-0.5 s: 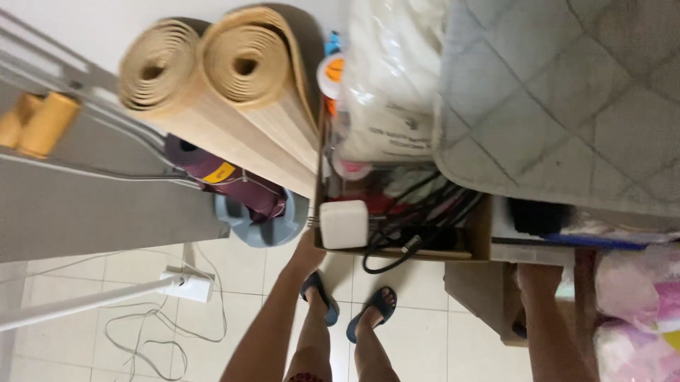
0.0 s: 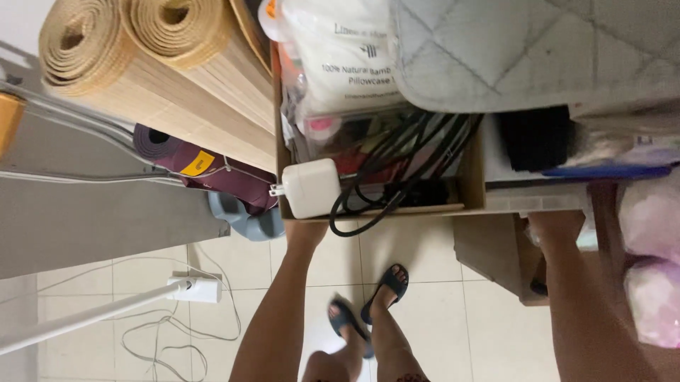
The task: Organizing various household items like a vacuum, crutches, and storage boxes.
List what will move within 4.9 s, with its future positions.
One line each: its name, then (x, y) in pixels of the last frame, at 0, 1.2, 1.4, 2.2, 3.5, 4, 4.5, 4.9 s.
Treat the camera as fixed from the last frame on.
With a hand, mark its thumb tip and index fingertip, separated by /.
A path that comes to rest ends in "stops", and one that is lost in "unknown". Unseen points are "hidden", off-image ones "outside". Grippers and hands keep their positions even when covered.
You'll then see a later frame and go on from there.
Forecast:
plastic drawer cabinet piled with household items: (457, 138) (468, 135) (465, 135) (464, 145) (429, 147) (412, 164) (390, 169) (377, 183)
left hand: (332, 200)/(322, 186) (324, 205)/(320, 201) (321, 206)/(317, 202) (323, 209)/(316, 206) (328, 234)/(317, 223) (338, 244)/(330, 235) (347, 252)/(337, 238) (348, 305)/(337, 305)
right hand: (531, 200)/(546, 205) (510, 207)/(533, 200) (508, 202)/(537, 194) (514, 216)/(525, 223) (514, 206)/(529, 208) (517, 217)/(532, 222) (511, 216)/(521, 213) (510, 194)/(505, 191)

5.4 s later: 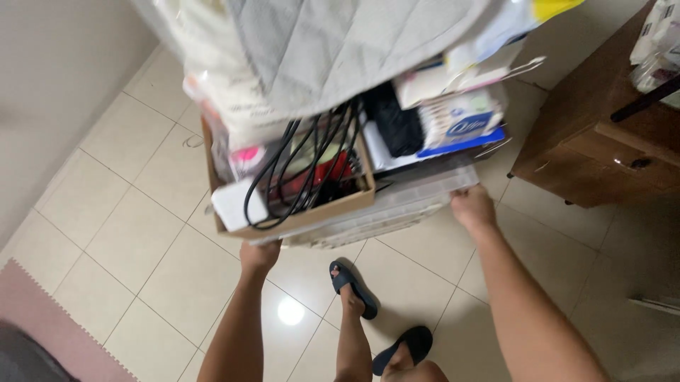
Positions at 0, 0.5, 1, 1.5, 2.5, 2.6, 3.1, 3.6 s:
plastic drawer cabinet piled with household items: (351, 149) (336, 151) (282, 204) stops
brown leather wallet: hidden (438, 110) (438, 110) (438, 110) (438, 110) (438, 110) (363, 97) (365, 138)
left hand: (282, 232)/(275, 227) (284, 240)/(273, 239) (385, 290)/(385, 281) (400, 281)/(395, 272) (372, 161)/(369, 163) (367, 153)/(365, 155) (353, 152)/(349, 154) (361, 152)/(354, 155)
right hand: (453, 192)/(460, 190) (447, 192)/(455, 188) (450, 261)/(448, 246) (467, 295)/(466, 278) (405, 137)/(414, 122) (400, 117)/(407, 98) (366, 109)/(382, 104) (387, 157)/(391, 149)

